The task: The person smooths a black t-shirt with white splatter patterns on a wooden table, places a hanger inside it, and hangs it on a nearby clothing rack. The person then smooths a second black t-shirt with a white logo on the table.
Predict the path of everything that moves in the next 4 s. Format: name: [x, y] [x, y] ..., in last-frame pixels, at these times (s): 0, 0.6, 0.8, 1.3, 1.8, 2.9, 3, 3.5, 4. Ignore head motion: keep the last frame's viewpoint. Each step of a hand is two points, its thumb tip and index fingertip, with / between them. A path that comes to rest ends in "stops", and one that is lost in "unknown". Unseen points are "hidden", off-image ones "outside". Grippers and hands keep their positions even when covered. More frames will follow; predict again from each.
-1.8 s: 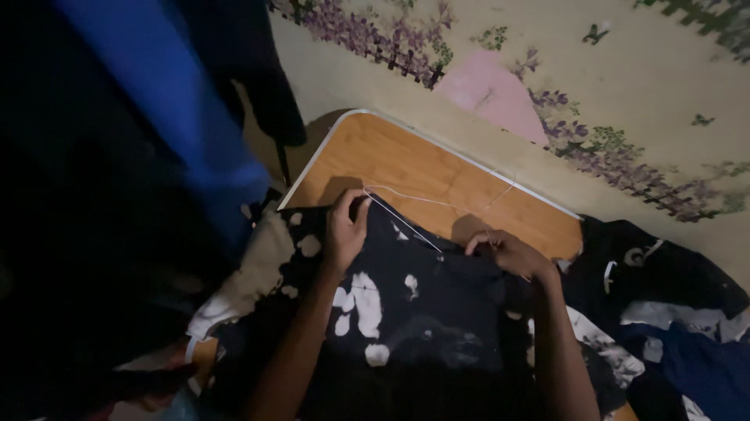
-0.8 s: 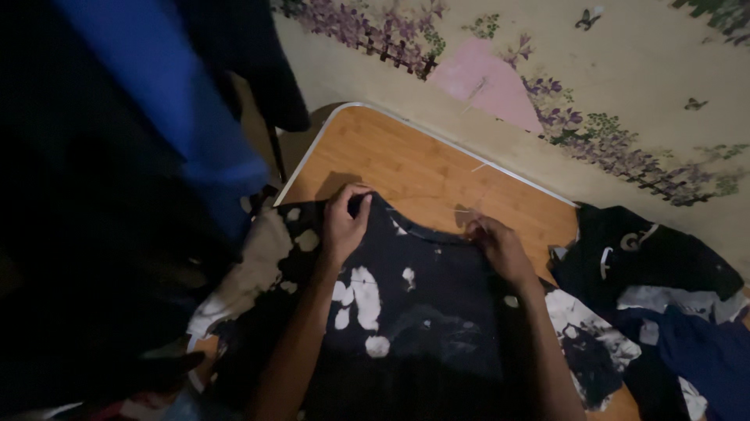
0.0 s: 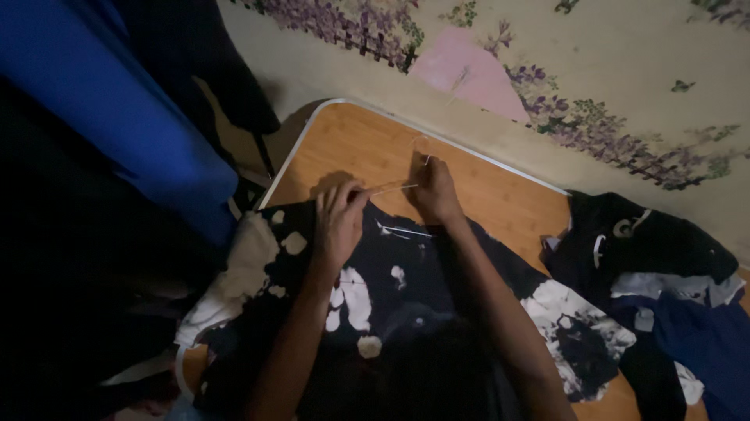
black t-shirt with white splatter pattern: [404, 318] [398, 332] [392, 335] [388, 334] stops
thin wire hanger: [416, 193] [413, 206] [413, 206] [415, 209] [398, 205] [407, 199] stops
left hand: [360, 203]/[372, 188] [381, 215]/[370, 187] [381, 215]/[371, 185] [374, 211]/[368, 201] [379, 218]/[373, 201] [388, 233]/[387, 216] [387, 232]/[388, 216] [386, 233]/[392, 217] [392, 239]/[388, 225]
right hand: [410, 184]/[422, 166] [427, 253]/[428, 223] [423, 253]/[423, 224] [439, 244]/[452, 221] [422, 239]/[433, 215] [425, 232]/[433, 229] [426, 232]/[434, 228] [422, 226]/[433, 221] [426, 226]/[436, 218]

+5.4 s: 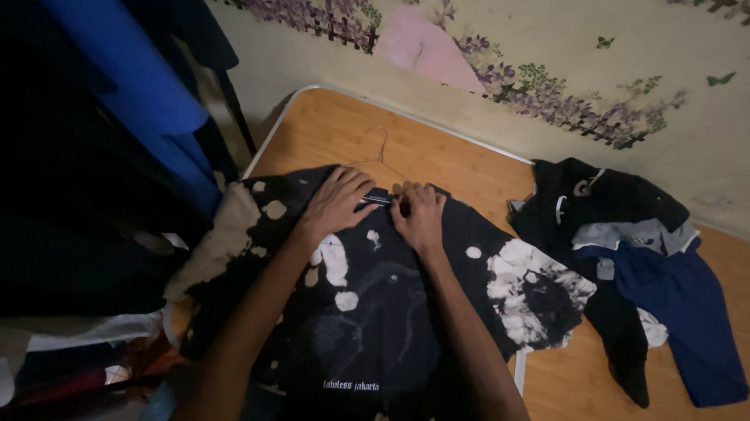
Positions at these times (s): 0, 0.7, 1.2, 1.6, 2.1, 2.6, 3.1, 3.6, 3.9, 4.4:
left hand: [375, 209]/[371, 185] [368, 202]/[369, 195] [366, 207]/[372, 200] [378, 203]/[373, 197] [372, 224]/[372, 201] [369, 221]/[367, 195] [371, 220]/[367, 189] [366, 197]/[367, 193] [368, 189]/[366, 185] [364, 187]/[365, 185]

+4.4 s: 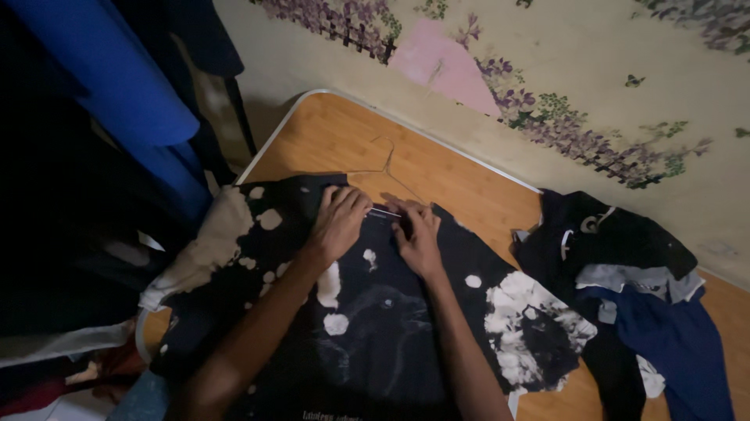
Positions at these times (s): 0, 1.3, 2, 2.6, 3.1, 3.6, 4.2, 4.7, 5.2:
black t-shirt with white splatter pattern: [366, 318] [365, 315] [365, 316] [363, 319] [360, 328] [342, 353] [342, 347] stops
thin wire hanger: [384, 182] [384, 181] [388, 181] [378, 197] stops
left hand: [367, 210]/[368, 208] [365, 211]/[376, 202] [372, 213]/[373, 202] [362, 212]/[336, 171] [241, 276]/[207, 230] [219, 290]/[193, 248] [269, 362]/[251, 313] [323, 345]/[308, 299] [329, 345]/[319, 302]
right hand: [396, 230]/[396, 207] [382, 229]/[389, 212] [400, 216]/[407, 207] [398, 215]/[414, 195] [398, 223]/[415, 199] [434, 346]/[448, 310] [437, 338]/[450, 303] [434, 339]/[448, 304] [456, 339]/[463, 303]

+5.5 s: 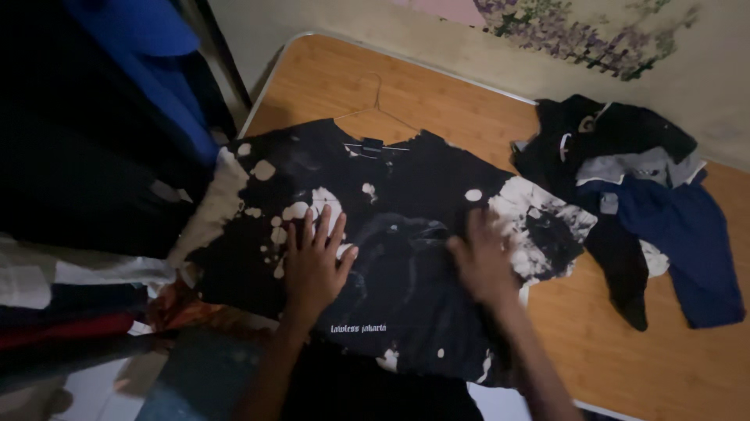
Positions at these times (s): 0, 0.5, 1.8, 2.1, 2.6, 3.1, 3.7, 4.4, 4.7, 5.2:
thin wire hanger: [376, 118] [376, 118] [376, 118] [376, 118] [376, 118] [376, 118] [376, 118] [373, 117] [383, 110] [425, 135]
left hand: [355, 249]/[340, 214] [356, 248]/[340, 211] [307, 251]/[287, 216] [296, 250]/[275, 215] [297, 249]/[275, 214] [300, 246]/[278, 211] [319, 218]/[295, 188] [321, 214]/[298, 187] [322, 214]/[300, 188] [325, 225]/[308, 194]
right hand: [453, 240]/[478, 211] [443, 288]/[456, 249] [456, 288]/[468, 256] [457, 287]/[469, 257] [459, 284]/[468, 254] [459, 284]/[469, 254] [416, 207]/[439, 165] [415, 131]/[424, 127] [423, 114]/[432, 113] [468, 145]/[474, 152]

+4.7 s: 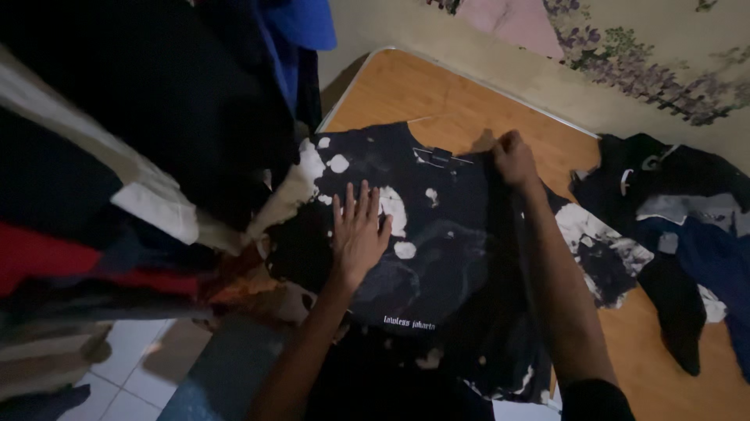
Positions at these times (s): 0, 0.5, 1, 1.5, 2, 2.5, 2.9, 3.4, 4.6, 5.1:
black t-shirt with white splatter pattern: [422, 251] [428, 258] [435, 301] [457, 319] [468, 329] [471, 313] [484, 316] [446, 352] [453, 327] [479, 319]
thin wire hanger: [455, 129] [511, 156] [519, 214] [495, 222] [515, 237] [603, 239] [678, 263] [533, 331] [488, 293] [542, 228]
left hand: [389, 215]/[372, 187] [393, 225]/[382, 193] [417, 234]/[410, 196] [389, 233]/[395, 222] [396, 237]/[388, 221] [351, 231]/[328, 217] [324, 251]/[308, 255] [355, 298]/[329, 268] [420, 241]/[400, 214] [414, 236]/[397, 223]
right hand: [492, 139]/[501, 139] [550, 172]/[553, 180] [569, 243]/[571, 243] [580, 273]/[591, 241] [595, 275]/[600, 271] [679, 296]/[683, 296] [713, 326]/[716, 329] [568, 379]/[571, 375] [569, 335]/[564, 335] [674, 304]/[659, 301]

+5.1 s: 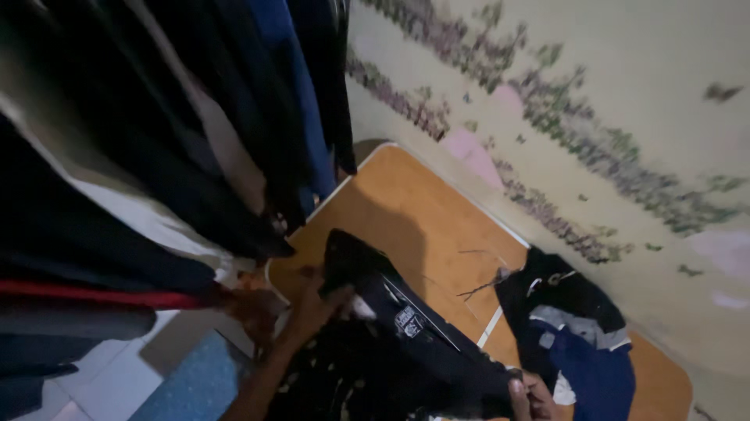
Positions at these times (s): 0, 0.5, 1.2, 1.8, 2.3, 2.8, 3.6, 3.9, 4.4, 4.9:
black t-shirt with white splatter pattern: [381, 351] [372, 340] [321, 339] [198, 280] [232, 283] [222, 269] outside outside [133, 109] [142, 134]
thin wire hanger: [449, 306] [434, 286] [365, 276] [200, 202] [279, 229] [270, 225] outside outside outside outside
left hand: [349, 287]/[344, 277] [302, 309]/[302, 299] [231, 273]/[187, 242] [159, 219]/[99, 193] [105, 163]/[117, 145] [162, 126]/[183, 116] [230, 223]/[212, 204] [218, 231]/[176, 214] [237, 228]/[246, 230] [198, 253]/[191, 239]
right hand: [516, 380]/[509, 376] [513, 371]/[501, 366] [441, 358]/[433, 352] [261, 266]/[261, 269] [317, 259]/[319, 263] [303, 243]/[303, 244] outside outside [97, 171]/[106, 153] [230, 243]/[230, 252]

